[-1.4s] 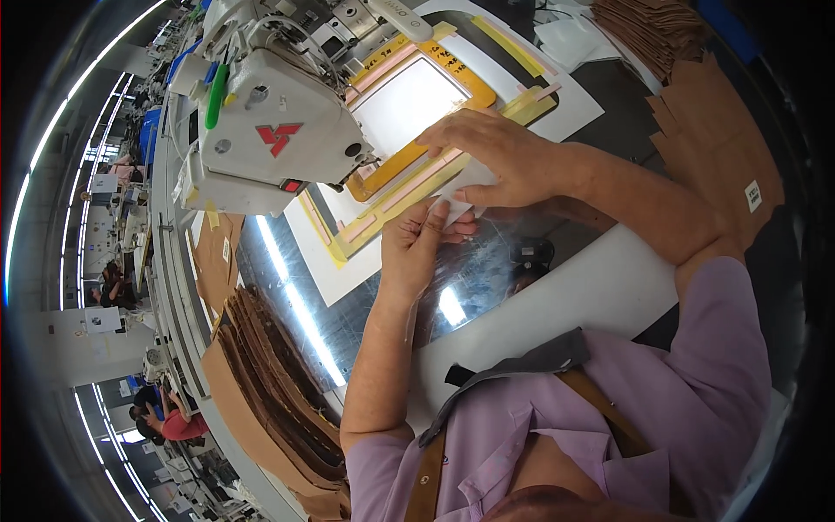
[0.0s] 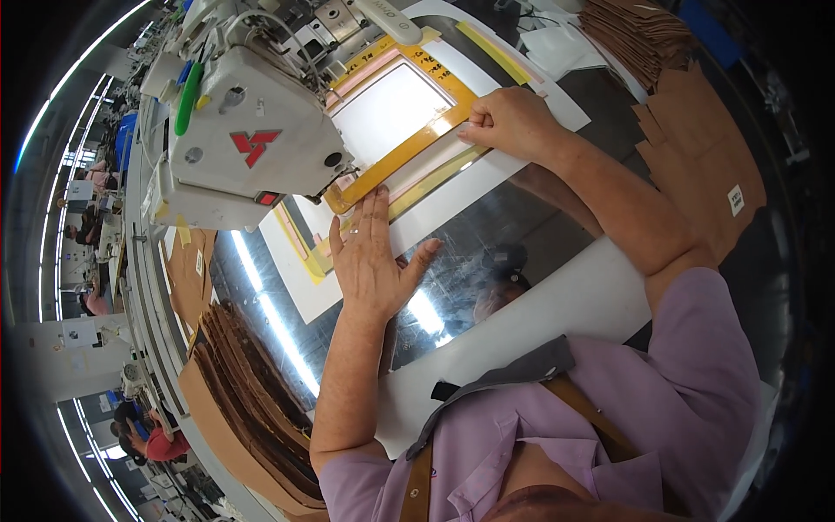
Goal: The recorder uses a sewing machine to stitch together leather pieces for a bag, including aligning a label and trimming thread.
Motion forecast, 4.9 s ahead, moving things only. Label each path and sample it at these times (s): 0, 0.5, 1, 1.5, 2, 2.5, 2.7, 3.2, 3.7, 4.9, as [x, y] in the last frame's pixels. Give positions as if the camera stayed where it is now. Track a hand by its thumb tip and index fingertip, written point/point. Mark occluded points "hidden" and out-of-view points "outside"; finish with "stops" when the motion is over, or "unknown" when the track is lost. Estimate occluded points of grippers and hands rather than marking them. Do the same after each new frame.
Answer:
large brown leather panel: [232, 437] [232, 437] [232, 437] [232, 437] [232, 437] [232, 437] [232, 437] [232, 444] [220, 466] [478, 312]
left hand: [441, 243]/[379, 192] [437, 234]/[376, 187] [437, 234]/[375, 186] [433, 227]/[375, 182] [437, 216]/[378, 181] [374, 244]/[319, 222] [241, 319]/[220, 317] [220, 397]/[216, 397] [177, 400]/[179, 392] [349, 250]/[345, 247]
right hand: [467, 137]/[486, 135] [473, 199]/[462, 159] [464, 197]/[459, 132] [462, 198]/[454, 134] [463, 178]/[464, 126] [473, 132]/[492, 87] [483, 127]/[494, 87] [481, 130]/[489, 93] [482, 122]/[487, 86] [523, 179]/[534, 173]

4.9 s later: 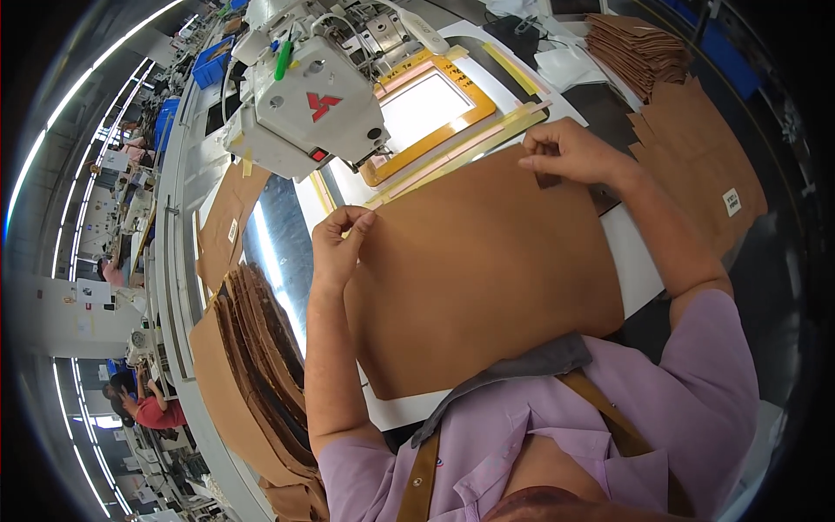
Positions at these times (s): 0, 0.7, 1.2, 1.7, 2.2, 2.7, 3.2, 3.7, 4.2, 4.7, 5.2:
large brown leather panel: [480, 274] [477, 266] [494, 231] [442, 174] [432, 143] [427, 136] [427, 122] [423, 122] [428, 120] stops
left hand: [374, 219]/[370, 218] [367, 211]/[364, 210] [361, 196]/[355, 205] [322, 150]/[315, 142] [323, 155]/[317, 144] [313, 176]/[300, 171] [312, 150]/[299, 146] [317, 173]/[303, 165] [380, 241]/[351, 208] [377, 243]/[358, 216] [359, 241]/[350, 225]
right hand: [525, 166]/[535, 164] [482, 164]/[495, 161] [501, 116]/[510, 116] [444, 66]/[448, 63] [425, 33]/[429, 23] [502, 88]/[493, 67] [500, 94]/[491, 67] [497, 91]/[490, 64] [498, 92]/[491, 65] [539, 139]/[527, 106] [542, 138]/[532, 106]

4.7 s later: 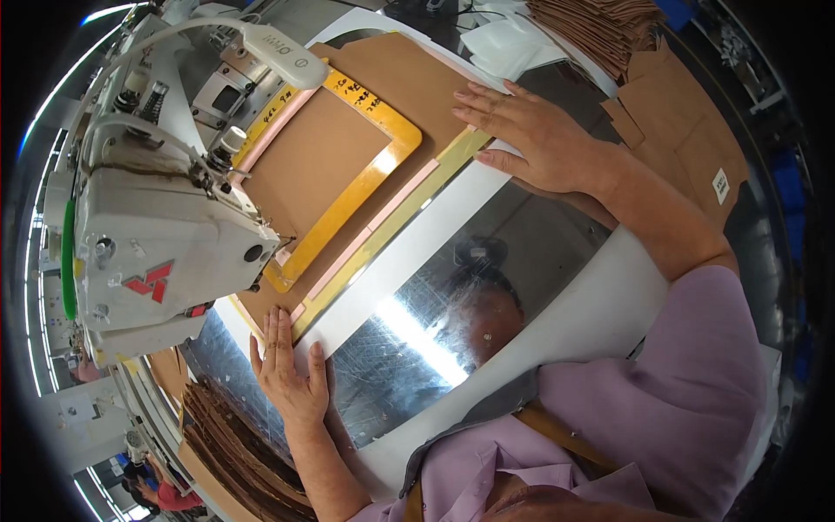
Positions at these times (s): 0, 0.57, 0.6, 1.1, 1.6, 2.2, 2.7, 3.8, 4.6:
large brown leather panel: [333, 163] [326, 166] [328, 164] [333, 161] [330, 161] [329, 161] [325, 168] [375, 206] [375, 206]
small brown leather pocket with label: hidden hidden hidden hidden hidden hidden hidden [457, 36] [369, 189]
left hand: [315, 342]/[281, 312] [294, 342]/[277, 324] [292, 341]/[277, 323] [290, 340]/[276, 328] [277, 335]/[274, 329] [276, 332]/[276, 331] [272, 334]/[272, 337] [322, 320]/[303, 292] [268, 280]/[269, 276]
right hand: [485, 153]/[460, 109] [489, 152]/[468, 108] [489, 151]/[468, 108] [489, 141]/[479, 108] [488, 146]/[461, 104] [487, 139]/[465, 103] [482, 142]/[470, 116] [529, 118]/[523, 100] [304, 165]/[307, 153]

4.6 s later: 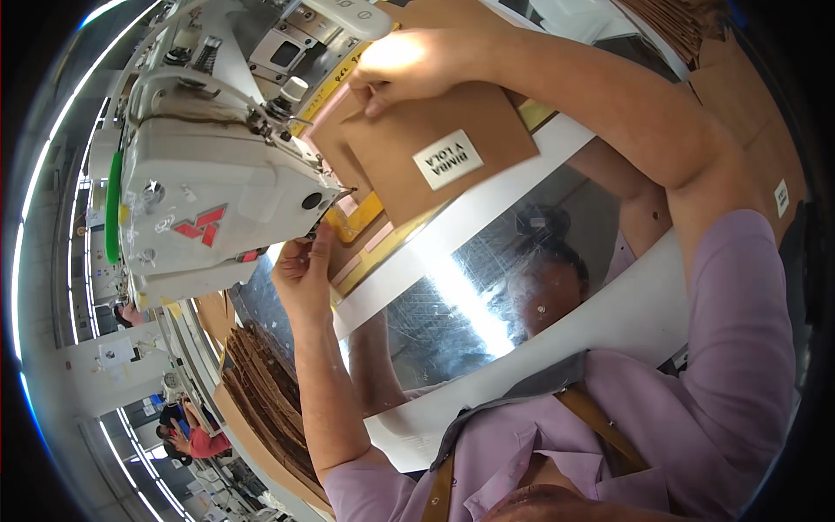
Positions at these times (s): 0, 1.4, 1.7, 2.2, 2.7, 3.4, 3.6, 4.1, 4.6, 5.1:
small brown leather pocket with label: [437, 146] [358, 152] [364, 146] [382, 125] [386, 123] [392, 119] [392, 119] [383, 123] [392, 87] [399, 82]
left hand: [326, 229]/[327, 226] [330, 165]/[302, 146] [327, 167]/[308, 144] [329, 163]/[313, 143] [332, 159]/[315, 140] [330, 153]/[316, 134] [333, 152]/[320, 136] [326, 165]/[318, 139] [316, 175]/[306, 167] [340, 227]/[330, 209]
right hand: [370, 117]/[374, 106] [337, 120]/[335, 116] [345, 111]/[338, 109] [382, 64]/[379, 48] [399, 47]/[381, 34] [401, 48]/[402, 42] [409, 57]/[413, 51] [390, 97]/[391, 65] [333, 166]/[331, 133] [338, 158]/[331, 131]

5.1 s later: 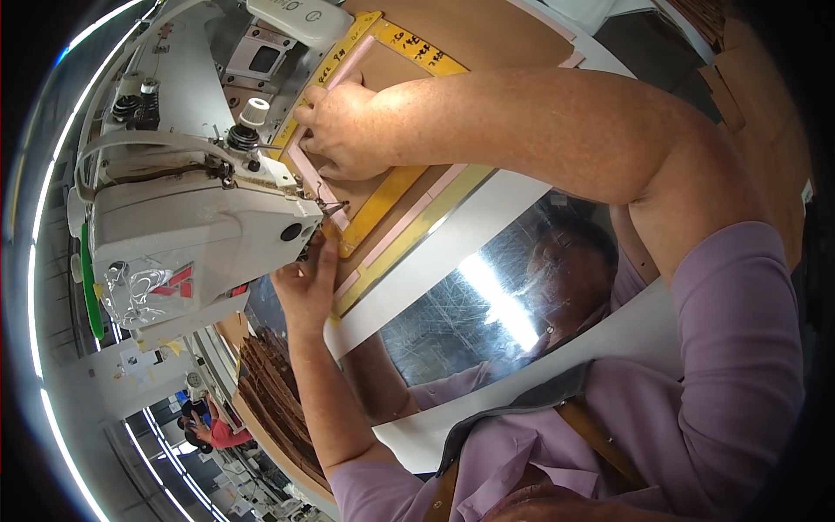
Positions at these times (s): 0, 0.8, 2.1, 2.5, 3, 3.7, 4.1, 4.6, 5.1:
small brown leather pocket with label: [385, 85] [346, 170] [348, 161] [353, 148] [348, 150] [345, 153] [341, 147] [367, 165] [392, 182]
left hand: [335, 243]/[323, 224] [369, 237]/[353, 212] [405, 236]/[361, 201] [412, 227]/[365, 196] [418, 221]/[369, 192] [416, 219]/[363, 187] [410, 213]/[360, 185] [409, 215]/[361, 188] [420, 263]/[370, 221]
right hand: [327, 171]/[319, 142] [340, 172]/[319, 137] [353, 175]/[322, 137] [357, 169]/[331, 133] [356, 174]/[325, 124] [365, 177]/[326, 125] [358, 173]/[319, 122] [342, 155]/[319, 126] [345, 156]/[335, 144]

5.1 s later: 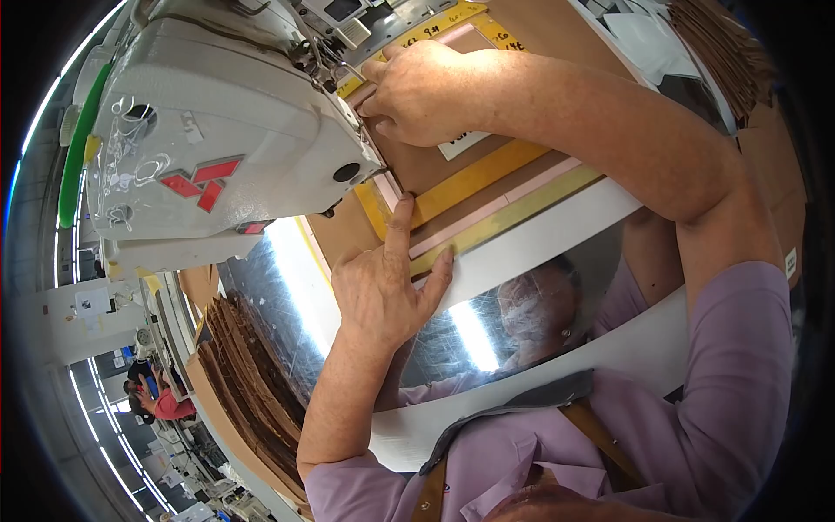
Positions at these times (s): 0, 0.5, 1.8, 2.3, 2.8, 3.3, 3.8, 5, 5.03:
small brown leather pocket with label: [424, 163] [443, 199] [468, 210] [467, 205] [471, 196] [449, 211] [453, 207] [485, 198] [484, 198]
left hand: [440, 247]/[402, 193] [460, 284]/[425, 228] [478, 247]/[430, 179] [471, 250]/[429, 181] [454, 262]/[412, 191] [424, 276]/[378, 209] [427, 270]/[374, 200] [511, 201]/[481, 120] [512, 202]/[480, 120]
right hand: [388, 124]/[376, 111] [420, 158]/[410, 137] [473, 221]/[446, 167] [481, 213]/[451, 150] [514, 193]/[486, 119] [510, 190]/[492, 133] [522, 181]/[508, 141] [587, 275]/[589, 241] [584, 275]/[589, 240]

